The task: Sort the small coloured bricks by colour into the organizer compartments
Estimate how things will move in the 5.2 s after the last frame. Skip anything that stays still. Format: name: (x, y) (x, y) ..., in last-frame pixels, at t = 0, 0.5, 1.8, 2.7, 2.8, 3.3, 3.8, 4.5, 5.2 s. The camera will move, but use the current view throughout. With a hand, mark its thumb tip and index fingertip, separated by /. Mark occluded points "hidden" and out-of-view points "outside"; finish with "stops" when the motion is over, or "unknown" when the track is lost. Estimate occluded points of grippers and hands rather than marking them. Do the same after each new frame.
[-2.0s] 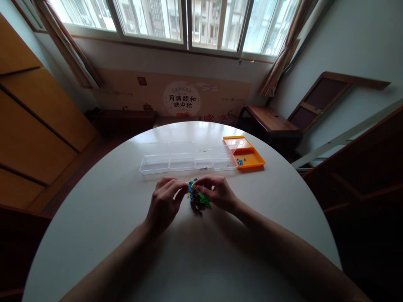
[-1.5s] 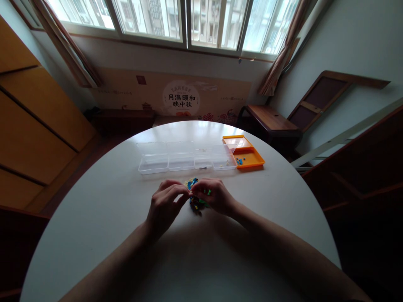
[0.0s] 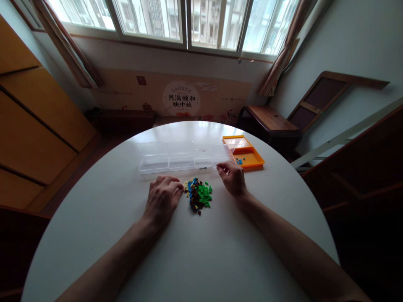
small cream brick: (184, 188) (191, 187) (227, 159) hidden hidden hidden hidden hidden hidden
small cream brick: hidden hidden hidden hidden hidden (193, 189) (193, 189) (228, 159) hidden
left hand: (182, 189)/(183, 190) (189, 188)/(190, 189) (181, 189)/(185, 185) (186, 189)/(188, 185) (186, 189)/(188, 186) (192, 189)/(191, 189) (193, 190)/(192, 190) (174, 185)/(181, 182) (182, 184)/(184, 185)
right hand: (218, 167)/(216, 168) (195, 190)/(190, 190) (228, 160)/(227, 157) (218, 168)/(215, 167) (217, 168)/(214, 168) (195, 190)/(191, 191) (196, 188)/(194, 190) (228, 159)/(226, 159) (218, 166)/(215, 166)

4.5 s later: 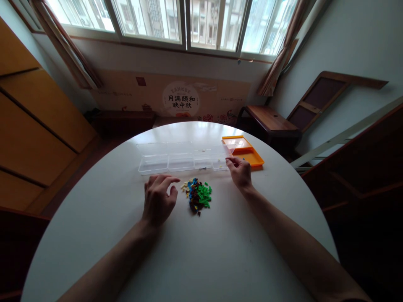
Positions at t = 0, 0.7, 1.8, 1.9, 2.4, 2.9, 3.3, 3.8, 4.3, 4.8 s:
small cream brick: hidden (183, 184) (224, 159) (226, 158) hidden hidden hidden hidden hidden hidden
small cream brick: hidden hidden hidden hidden hidden (187, 185) (191, 184) (224, 159) hidden hidden
left hand: (173, 185)/(180, 182) (181, 184)/(183, 186) (182, 184)/(183, 181) (181, 184)/(183, 182) (182, 188)/(184, 187) (185, 185)/(186, 186) (189, 185)/(189, 185) (181, 183)/(183, 182) (185, 185)/(188, 182) (190, 182)/(190, 180)
right hand: (227, 159)/(225, 159) (216, 166)/(214, 166) (225, 158)/(224, 158) (227, 158)/(225, 157) (219, 164)/(217, 164) (198, 184)/(195, 182) (197, 184)/(195, 185) (225, 158)/(223, 159) (223, 162)/(221, 164) (223, 162)/(221, 164)

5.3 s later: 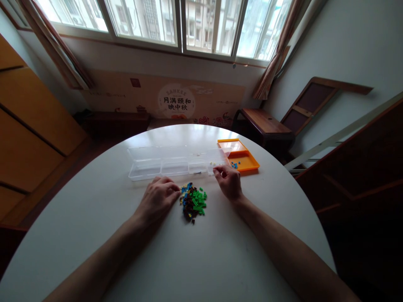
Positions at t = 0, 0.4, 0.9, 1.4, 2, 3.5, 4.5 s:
small cream brick: (181, 192) (184, 189) (188, 190) (220, 162) hidden hidden hidden
small cream brick: hidden hidden hidden hidden (178, 190) (217, 166) hidden
left hand: (181, 191)/(180, 194) (184, 188)/(183, 191) (185, 189)/(185, 191) (174, 186)/(177, 185) (175, 191)/(177, 192) (173, 192)/(180, 188) (183, 192)/(183, 193)
right hand: (215, 170)/(213, 171) (191, 193)/(188, 191) (194, 186)/(192, 189) (222, 162)/(221, 161) (212, 170)/(210, 170) (218, 166)/(216, 165) (188, 193)/(183, 193)

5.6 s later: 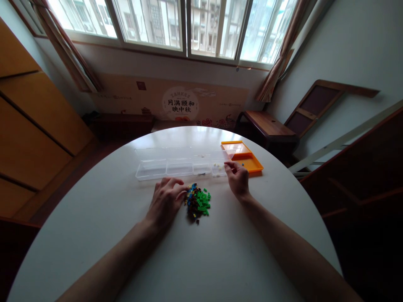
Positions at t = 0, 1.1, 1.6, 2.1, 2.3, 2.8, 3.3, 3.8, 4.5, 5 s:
small blue brick: hidden (194, 191) (243, 159) hidden hidden hidden hidden hidden hidden hidden
small blue brick: hidden hidden hidden hidden hidden hidden (196, 192) (224, 167) (236, 164) hidden
left hand: (185, 192)/(189, 190) (193, 192)/(192, 193) (189, 191)/(188, 190) (186, 192)/(194, 186) (188, 194)/(196, 188) (188, 193)/(191, 194) (194, 194)/(195, 195) (184, 190)/(187, 186) stops
right hand: (226, 164)/(224, 164) (197, 193)/(194, 195) (244, 159)/(243, 159) (239, 162)/(237, 161) (226, 169)/(223, 169) (211, 187)/(211, 189) (199, 195)/(201, 197) (226, 170)/(225, 169) (237, 164)/(235, 163) (219, 174)/(216, 174)

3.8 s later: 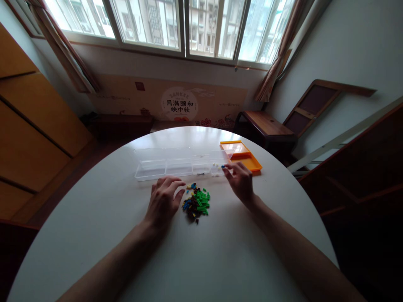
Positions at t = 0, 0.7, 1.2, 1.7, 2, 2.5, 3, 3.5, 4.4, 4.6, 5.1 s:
small blue brick: (223, 167) (235, 163) hidden hidden hidden hidden hidden hidden hidden hidden hidden
small cream brick: hidden hidden hidden (192, 191) (194, 190) (223, 165) hidden hidden hidden hidden hidden
small cream brick: hidden hidden hidden hidden hidden hidden hidden (185, 188) (213, 172) (222, 167) hidden
left hand: (183, 190)/(186, 186) (183, 191)/(186, 190) (185, 191)/(185, 193) (188, 192)/(191, 191) (191, 193)/(191, 193) (186, 191)/(189, 190) (186, 191)/(191, 188) (184, 189)/(186, 190) (187, 189)/(191, 188) (185, 193)/(188, 193) (188, 196)/(188, 198)
right hand: (225, 169)/(224, 169) (236, 164)/(234, 162) (218, 174)/(215, 174) (195, 193)/(192, 193) (198, 190)/(195, 191) (224, 165)/(222, 164) (216, 172)/(214, 171) (210, 178)/(207, 177) (214, 173)/(212, 175) (223, 166)/(222, 167) (219, 170)/(217, 170)

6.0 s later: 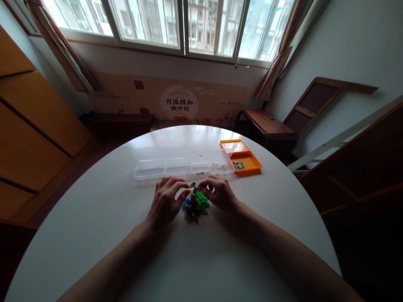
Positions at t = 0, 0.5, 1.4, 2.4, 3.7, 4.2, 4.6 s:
small cream brick: (191, 190) (178, 184) (193, 190) hidden hidden hidden hidden
small cream brick: hidden hidden hidden (185, 189) (222, 166) hidden hidden
left hand: (188, 190)/(190, 189) (176, 185)/(179, 178) (190, 190)/(189, 190) (185, 189)/(187, 190) (187, 189)/(192, 183) (184, 188)/(186, 190) (188, 190)/(190, 190)
right hand: (201, 187)/(199, 190) (205, 184)/(202, 185) (199, 187)/(197, 190) (215, 172)/(212, 170) (224, 164)/(222, 163) (214, 172)/(211, 172) (195, 190)/(190, 191)

